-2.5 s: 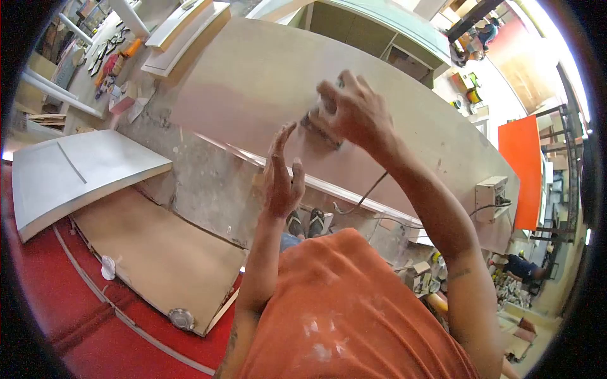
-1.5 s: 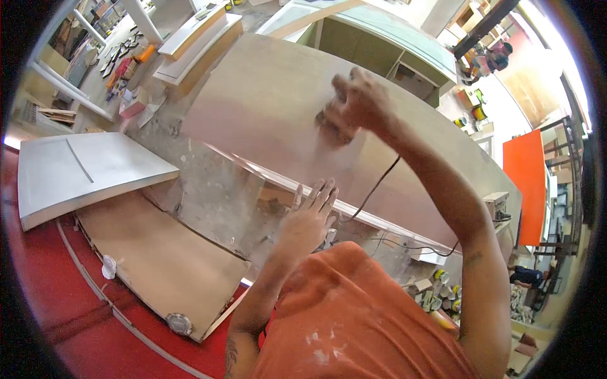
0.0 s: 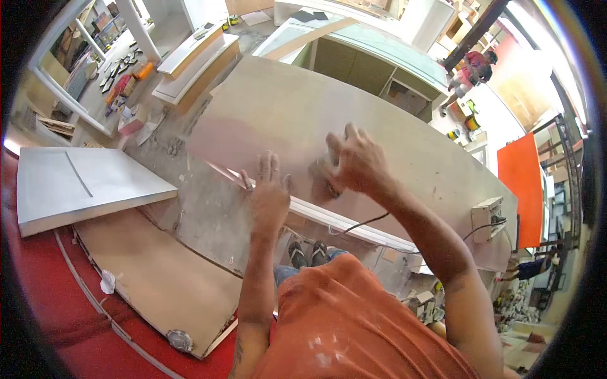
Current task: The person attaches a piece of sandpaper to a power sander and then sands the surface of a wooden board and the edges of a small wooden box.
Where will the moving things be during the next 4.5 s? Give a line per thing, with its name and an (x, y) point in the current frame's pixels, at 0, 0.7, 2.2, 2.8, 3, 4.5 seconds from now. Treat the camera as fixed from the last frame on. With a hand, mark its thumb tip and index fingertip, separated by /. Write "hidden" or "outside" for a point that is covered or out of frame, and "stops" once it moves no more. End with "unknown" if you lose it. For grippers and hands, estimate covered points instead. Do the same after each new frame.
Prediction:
orange corded power sander: (329, 173) (341, 94) (350, 87) (343, 96) (325, 140) (334, 114)
left hand: (289, 177)/(275, 156) (352, 199)/(351, 175) (351, 185)/(343, 156) (293, 177)/(294, 170) (265, 139)/(260, 128) (233, 123)/(228, 110)
right hand: (328, 159)/(333, 138) (336, 73)/(344, 64) (343, 69)/(347, 61) (337, 79)/(340, 72) (324, 125)/(323, 113) (330, 104)/(333, 92)

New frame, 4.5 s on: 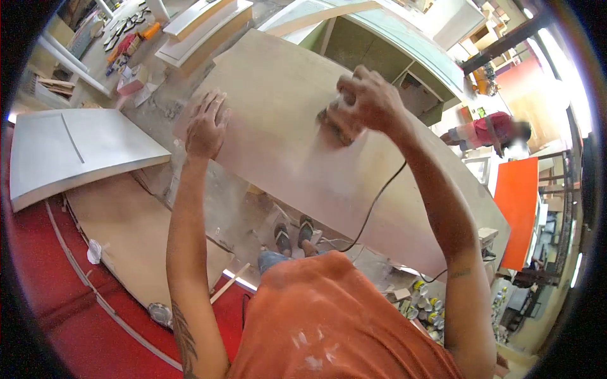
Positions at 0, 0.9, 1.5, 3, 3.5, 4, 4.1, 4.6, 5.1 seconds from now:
orange corded power sander: (342, 120) (315, 153) (286, 44) (250, 38) (251, 53) (205, 88) (212, 96) (267, 103) (212, 68)
left hand: (226, 111)/(222, 95) (221, 109)/(213, 94) (213, 106)/(190, 95) (210, 106)/(191, 95) (199, 106)/(182, 95) (190, 107)/(172, 98) (189, 107)/(169, 98) (201, 108)/(193, 96) (194, 109)/(175, 96)
right hand: (341, 108)/(347, 93) (314, 140)/(317, 123) (273, 30)/(278, 21) (238, 24)/(237, 18) (238, 41)/(236, 32) (189, 75)/(187, 66) (197, 86)/(194, 77) (259, 87)/(264, 75) (197, 55)/(199, 44)

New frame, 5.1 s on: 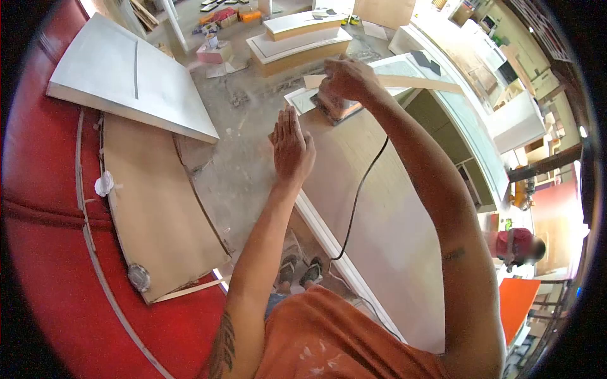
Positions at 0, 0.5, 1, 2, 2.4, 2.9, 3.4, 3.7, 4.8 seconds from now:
orange corded power sander: (338, 100) (338, 99) (384, 210) (357, 178) (333, 144) (290, 134) (289, 133) (276, 138) (277, 136)
left hand: (305, 130)/(293, 107) (304, 131)/(292, 110) (325, 143)/(323, 122) (291, 138)/(284, 119) (321, 203)/(311, 190) (285, 263)/(284, 251) (266, 268)/(267, 257) (267, 269)/(269, 259) (261, 254)/(265, 248)
right hand: (331, 80)/(336, 70) (328, 80)/(330, 66) (387, 197)/(394, 188) (357, 159)/(365, 148) (329, 126)/(335, 115) (282, 110)/(287, 98) (276, 111)/(282, 99) (266, 117)/(272, 104) (267, 114)/(270, 106)

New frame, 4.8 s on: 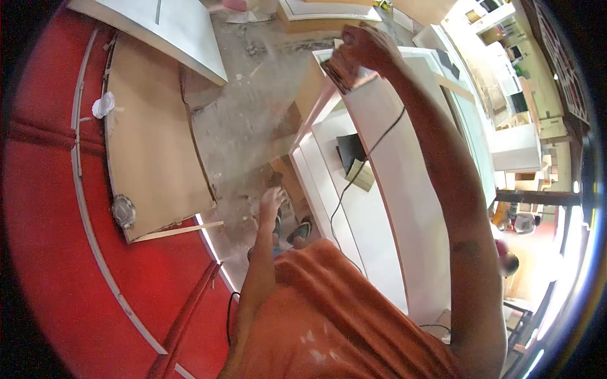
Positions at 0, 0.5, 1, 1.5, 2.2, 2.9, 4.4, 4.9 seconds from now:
orange corded power sander: (349, 68) (389, 161) (376, 115) (371, 106) (430, 198) (445, 212) (452, 229) (411, 145)
left hand: (275, 193)/(279, 188) (258, 213)/(261, 213) (258, 215)/(261, 213) (378, 184)/(380, 174) (425, 217)/(431, 175) (448, 226)/(456, 183) (449, 230)/(465, 214) (418, 141)/(427, 121)
right hand: (347, 46)/(350, 41) (392, 153)/(398, 144) (379, 99)/(386, 91) (369, 86)/(365, 81) (424, 178)/(432, 163) (467, 279)/(469, 267) (454, 331)/(456, 331) (447, 315)/(450, 311)

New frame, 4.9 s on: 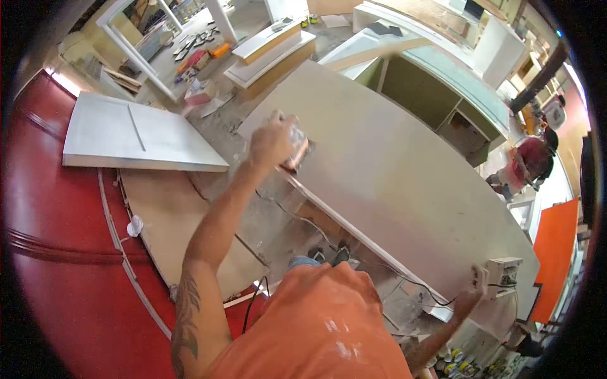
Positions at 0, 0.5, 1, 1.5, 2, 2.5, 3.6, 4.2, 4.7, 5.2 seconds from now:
orange corded power sander: (293, 149) (284, 153) (319, 172) (270, 114) (329, 162) (331, 161) (358, 175) (321, 146) (281, 118) (305, 132)
left hand: (297, 141)/(294, 121) (289, 146)/(284, 130) (324, 172)/(324, 156) (273, 107)/(271, 92) (328, 166)/(330, 146) (327, 171)/(334, 153) (360, 181)/(356, 164) (321, 140)/(316, 123) (285, 107)/(277, 92) (302, 118)/(294, 101)
right hand: (473, 273)/(476, 266) (447, 258)/(452, 251) stops

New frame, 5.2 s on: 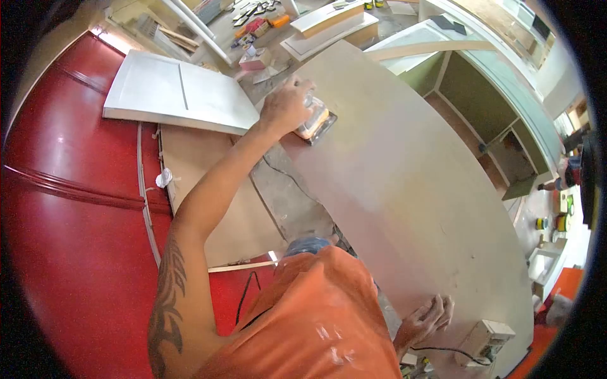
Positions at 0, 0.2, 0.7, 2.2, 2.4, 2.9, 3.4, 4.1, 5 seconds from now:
orange corded power sander: (314, 118) (305, 96) (318, 126) (322, 143) (344, 178) (270, 110) (285, 139) (281, 109) (275, 128)
left hand: (312, 103)/(307, 83) (307, 83)/(303, 65) (318, 112)/(313, 95) (326, 137)/(323, 121) (344, 183)/(344, 166) (271, 99)/(265, 87) (288, 134)/(284, 117) (284, 105)/(284, 91) (273, 119)/(272, 107)

